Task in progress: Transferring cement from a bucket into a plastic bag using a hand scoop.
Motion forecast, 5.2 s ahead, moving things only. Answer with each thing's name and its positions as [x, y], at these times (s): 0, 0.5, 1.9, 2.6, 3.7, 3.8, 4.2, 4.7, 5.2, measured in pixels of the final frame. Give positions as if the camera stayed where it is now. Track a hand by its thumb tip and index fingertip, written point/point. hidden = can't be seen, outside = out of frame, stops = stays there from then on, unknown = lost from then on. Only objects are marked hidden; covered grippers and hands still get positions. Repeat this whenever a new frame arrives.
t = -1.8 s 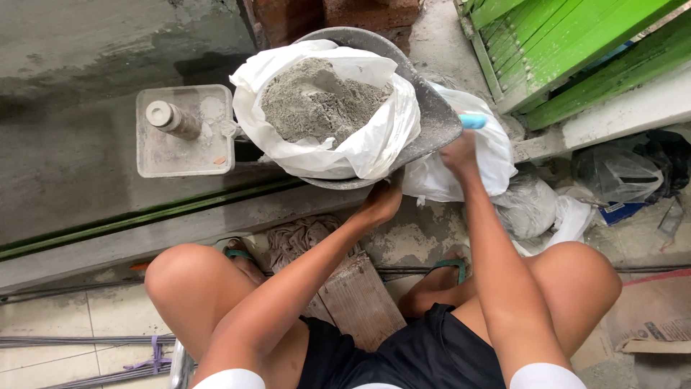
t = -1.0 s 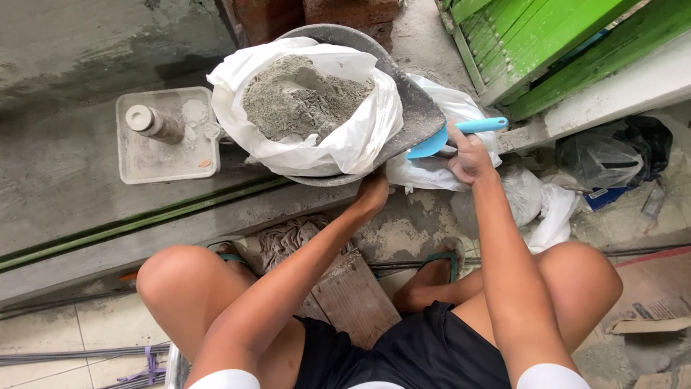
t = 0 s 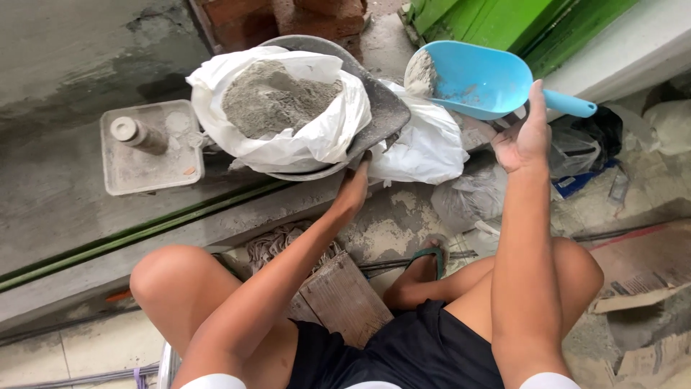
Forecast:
blue plastic hand scoop: [486, 82] [451, 43] [359, 65] [306, 106] [399, 66] [414, 58] [434, 45] [432, 44] [489, 88]
open white plastic bag of cement: [282, 108] [282, 108] [253, 121] [252, 119] [296, 109] [303, 106] [312, 106] [303, 102] [303, 102]
left hand: [373, 155]/[360, 169] [344, 221]/[348, 218] [150, 76]/[182, 89] [177, 78]/[173, 45] [212, 55]/[219, 54] [223, 34]/[230, 32] [256, 12]/[255, 2] [202, 57]/[190, 33] [413, 192]/[392, 194]
right hand: [542, 80]/[519, 88] [515, 53]/[485, 43] [411, 57]/[401, 36] [327, 138]/[317, 102] [460, 78]/[460, 47] [478, 75]/[478, 45] [505, 66]/[500, 36] [499, 63]/[497, 35] [526, 84]/[524, 67]

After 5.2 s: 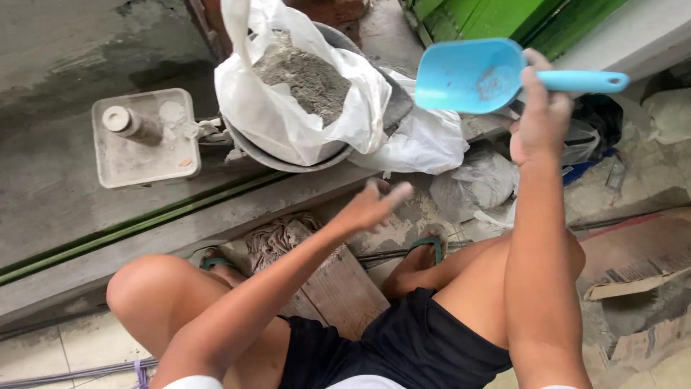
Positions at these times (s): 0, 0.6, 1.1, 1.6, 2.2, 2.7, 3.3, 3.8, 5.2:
blue plastic hand scoop: [488, 77] [405, 114] [414, 98] [407, 114] [444, 104] [492, 29] [356, 49] [431, 25] [393, 49]
left hand: [411, 183]/[389, 185] [391, 149]/[374, 158] [387, 141]/[370, 154] [382, 142]/[367, 157] [390, 151]/[372, 164] [381, 181]/[368, 181] [293, 134]/[290, 102] [282, 129]/[272, 132] [250, 78]/[228, 63]
right hand: [526, 72]/[524, 54] [394, 129]/[397, 107] [391, 105]/[395, 105] [414, 96]/[404, 99] [481, 91]/[464, 99] [563, 45]/[526, 32] [401, 72]/[394, 21] [490, 34]/outside [456, 66]/[459, 22]

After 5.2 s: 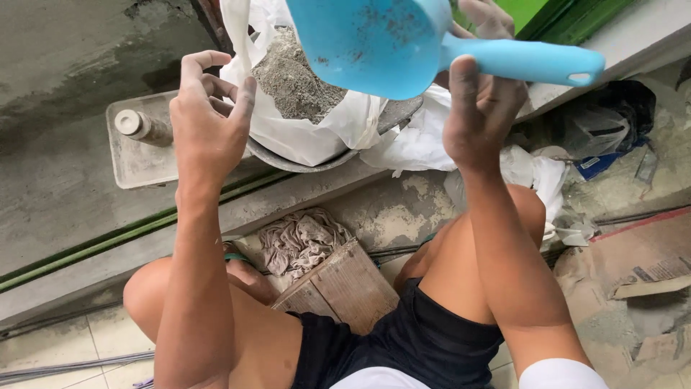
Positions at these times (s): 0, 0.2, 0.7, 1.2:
blue plastic hand scoop: [397, 43] [378, 47] [339, 75] [337, 73]
left hand: [252, 78]/[230, 63] [245, 81]/[239, 71] [253, 76]/[243, 62] [231, 73]/[230, 88]
right hand: [464, 60]/[468, 11] [441, 78]/[445, 16] [375, 100]/[374, 40] [355, 105]/[354, 48]

